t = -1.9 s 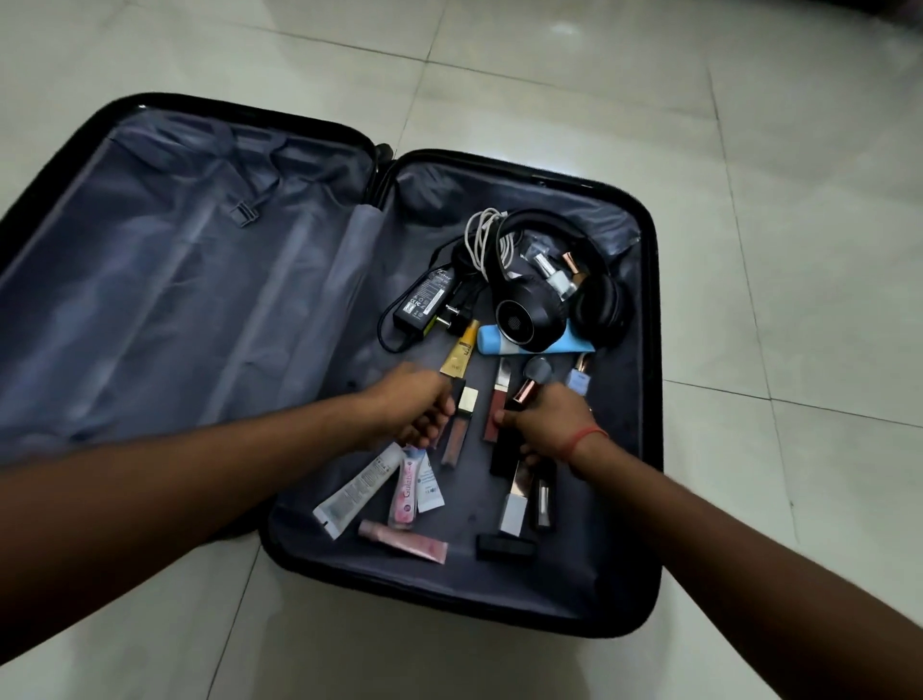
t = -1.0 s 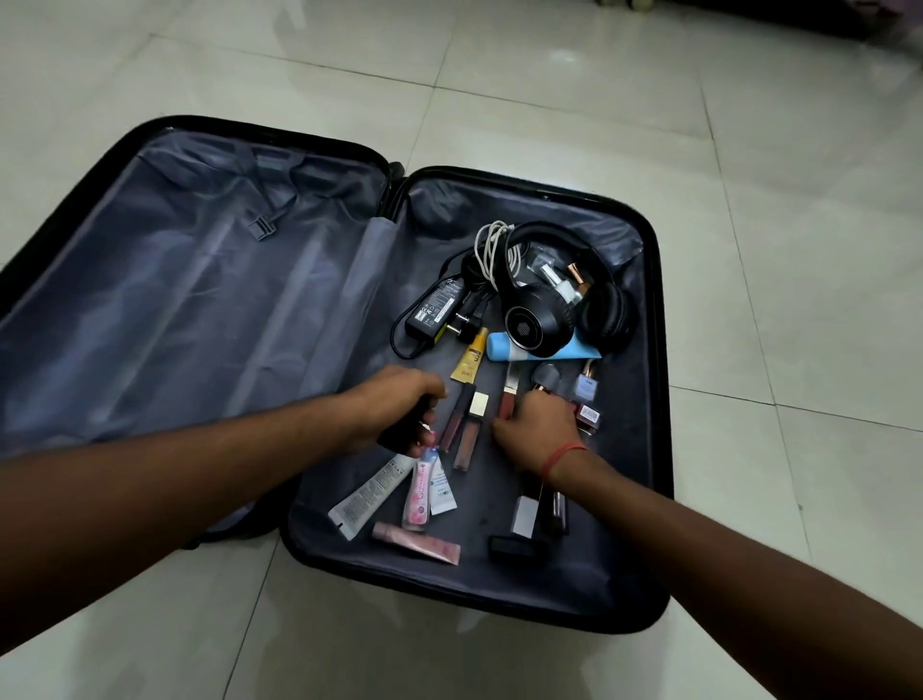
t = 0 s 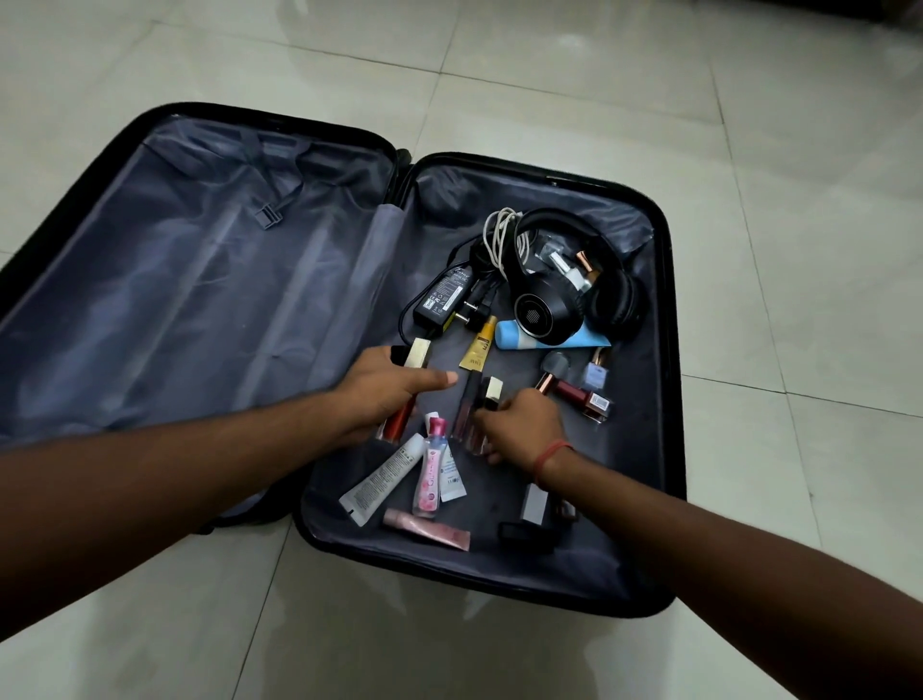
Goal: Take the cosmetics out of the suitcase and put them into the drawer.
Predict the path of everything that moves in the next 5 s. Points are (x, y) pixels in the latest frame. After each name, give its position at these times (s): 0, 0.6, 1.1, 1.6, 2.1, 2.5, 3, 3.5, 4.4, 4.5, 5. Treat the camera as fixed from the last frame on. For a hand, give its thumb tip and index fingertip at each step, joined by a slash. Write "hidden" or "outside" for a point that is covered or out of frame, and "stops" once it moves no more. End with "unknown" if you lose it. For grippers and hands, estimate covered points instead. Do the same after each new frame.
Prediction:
black rectangular lipstick: (399, 357) (409, 353) (407, 344) (472, 315) hidden hidden hidden hidden hidden hidden hidden
red lip gloss with gold cap: (405, 395) (414, 396) (415, 352) hidden hidden hidden hidden hidden hidden hidden hidden
nude lip gloss with gold cap: (483, 416) (438, 403) (436, 371) hidden hidden hidden hidden hidden hidden hidden hidden
dark lip gloss with black cap: (466, 406) (466, 406) (470, 397) (686, 333) hidden hidden hidden hidden hidden hidden hidden
left hand: (458, 376)/(428, 371) (450, 365)/(433, 378) (447, 347)/(433, 366) (572, 317)/(529, 362) unknown
right hand: (477, 412)/(485, 439) (485, 393)/(479, 416) (465, 396)/(483, 424) (658, 351)/(674, 353) unknown

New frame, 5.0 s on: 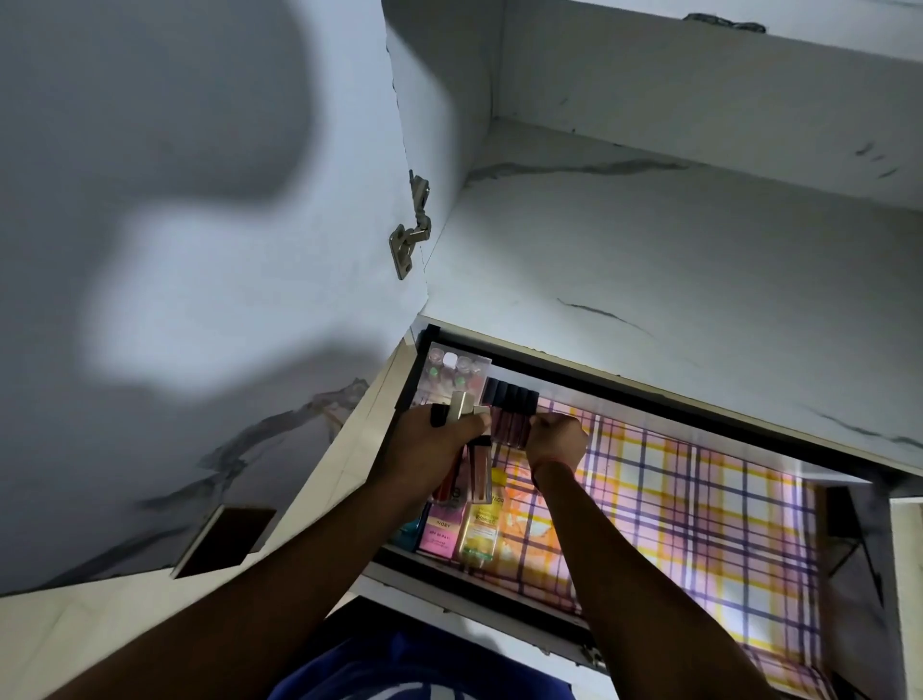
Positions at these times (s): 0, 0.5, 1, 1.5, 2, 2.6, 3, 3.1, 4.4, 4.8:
black rectangular lipstick: (438, 416) (467, 425) (477, 439) (447, 451) (460, 454) (487, 498) (490, 499) (495, 502) (586, 445) (580, 431)
red lip gloss with gold cap: (453, 446) (476, 446) (483, 461) (462, 468) (484, 464) (550, 450) (549, 446) (550, 446) (552, 433) (552, 433)
nude lip gloss with gold cap: (480, 458) (500, 455) (550, 445) (537, 432) (538, 425) (540, 417) stops
left hand: (484, 415)/(482, 427) (514, 416)/(511, 424) (500, 413)/(494, 452) (470, 435)/(475, 452) (487, 436)/(484, 452) (483, 443)/(502, 469) (482, 452)/(501, 470) (488, 453)/(502, 468) (544, 424)/(546, 467) (530, 475)/(548, 428)
right hand: (538, 419)/(530, 420) (518, 447)/(506, 450) (555, 445)/(550, 448) (544, 431)/(538, 442) (531, 420)/(525, 431) (555, 452)/(546, 475) (554, 438)/(552, 455) (553, 439)/(551, 456) (575, 444)/(576, 443) (571, 434)/(567, 441)

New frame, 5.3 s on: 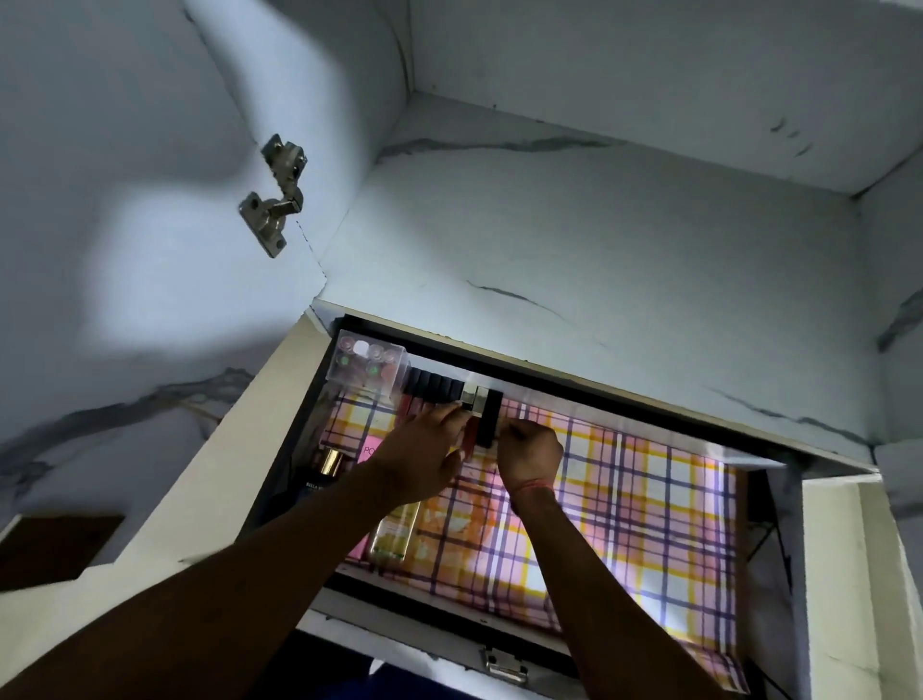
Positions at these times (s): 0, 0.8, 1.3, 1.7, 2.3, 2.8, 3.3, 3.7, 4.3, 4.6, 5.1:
black rectangular lipstick: (489, 417) (478, 458) stops
left hand: (460, 450)/(468, 406) outside unknown
right hand: (508, 427)/(494, 440) outside outside outside outside outside outside outside outside outside outside

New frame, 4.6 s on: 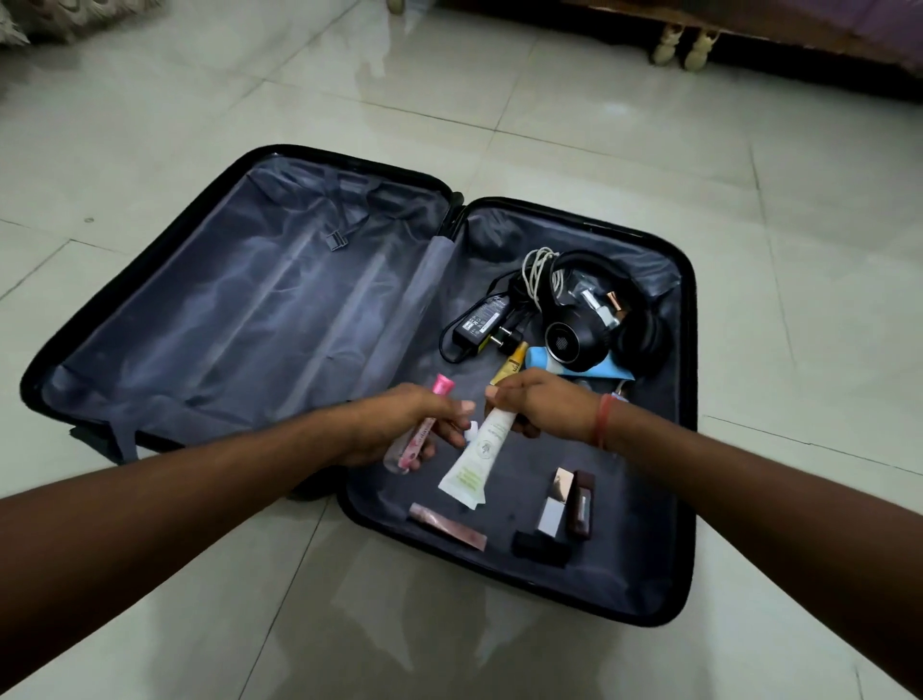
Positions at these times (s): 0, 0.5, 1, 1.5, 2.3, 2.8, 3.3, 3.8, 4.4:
small bottle with pink cap: (418, 427) (398, 419) (397, 421) (414, 411) (400, 398) (416, 349) hidden hidden hidden
large white cream tube: (480, 453) (418, 433) (418, 433) (436, 416) (421, 405) (441, 356) hidden hidden hidden
small white and blue tube: (472, 432) (472, 432) (469, 460) (469, 427) (445, 422) (470, 363) hidden hidden hidden
pale pink cosmetic tube: (448, 527) (448, 527) (448, 527) (448, 527) (434, 524) (540, 402) hidden hidden hidden
left hand: (471, 415)/(465, 433) (440, 430)/(444, 433) (447, 425)/(439, 418) (466, 400)/(458, 409) (443, 394)/(441, 401) (465, 338)/(459, 345) unknown
right hand: (482, 391)/(499, 421) (503, 436)/(505, 436) (460, 455)/(489, 457) (459, 432)/(478, 427) (442, 528)/(443, 522) (544, 398)/(535, 396) unknown

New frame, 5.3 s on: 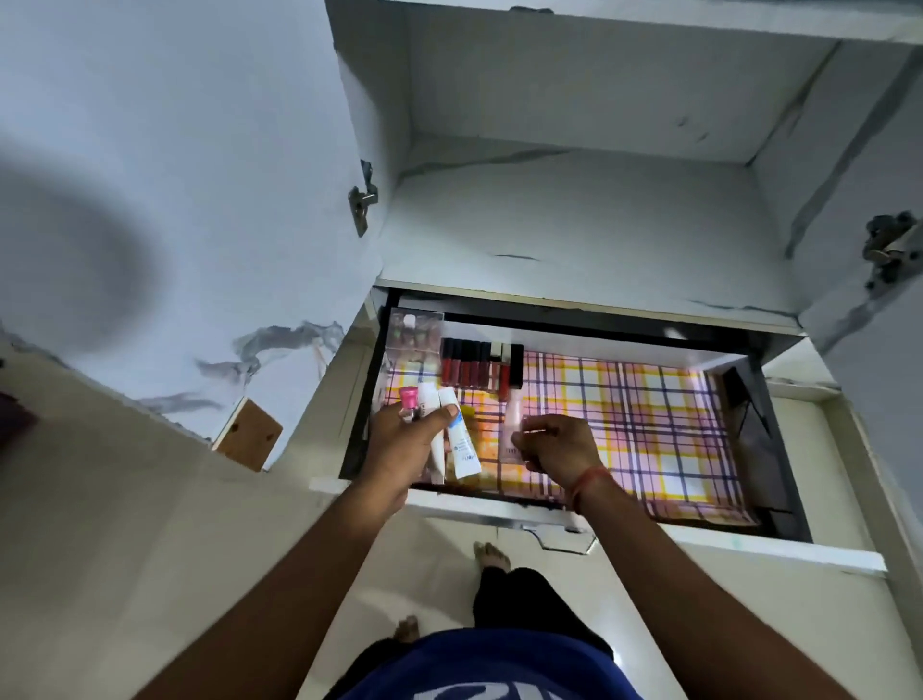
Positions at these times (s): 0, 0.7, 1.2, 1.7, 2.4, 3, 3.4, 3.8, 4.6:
small bottle with pink cap: (410, 407) (423, 377) (434, 381) (453, 386) (448, 395) (462, 393) (467, 410) (476, 410) (530, 418)
large white cream tube: (433, 433) (444, 399) (451, 404) (467, 390) (474, 411) (495, 411) (529, 443) (523, 457) (523, 463)
small white and blue tube: (459, 434) (466, 400) (474, 405) (507, 419) (505, 458) (509, 448) stops
pale pink cosmetic tube: (511, 429) (497, 453) (488, 459) stops
left hand: (450, 409)/(447, 410) (458, 384)/(450, 383) (470, 389)/(460, 391) (482, 369)/(476, 375) (470, 386)/(474, 400) (484, 390)/(482, 402) (482, 405)/(478, 405) (483, 403)/(484, 404) (524, 408)/(520, 410)
right hand: (514, 441)/(519, 433) (501, 461)/(502, 460) (501, 433)/(496, 443) (506, 424)/(508, 421) (508, 463)/(513, 456) (494, 410)/(497, 415) (529, 440)/(534, 439) (525, 459)/(531, 460) (532, 435)/(537, 430)

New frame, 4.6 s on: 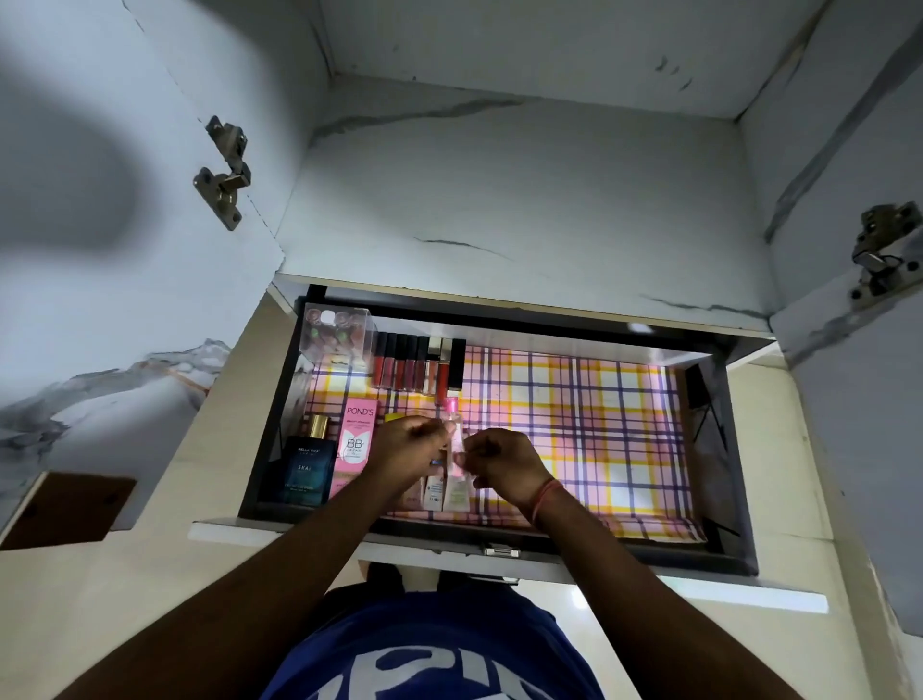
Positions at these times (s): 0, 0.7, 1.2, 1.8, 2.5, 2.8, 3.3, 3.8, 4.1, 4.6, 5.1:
small bottle with pink cap: (456, 445) (481, 473) (478, 473) (468, 530) hidden hidden hidden hidden hidden hidden hidden
left hand: (452, 430)/(449, 431) (435, 499)/(464, 460) (441, 490)/(462, 463) (351, 502)/(349, 507) outside outside outside outside outside outside outside
right hand: (461, 459)/(466, 455) (475, 486)/(493, 483) (471, 482)/(489, 487) (386, 455)/(391, 487) outside outside outside outside outside outside outside

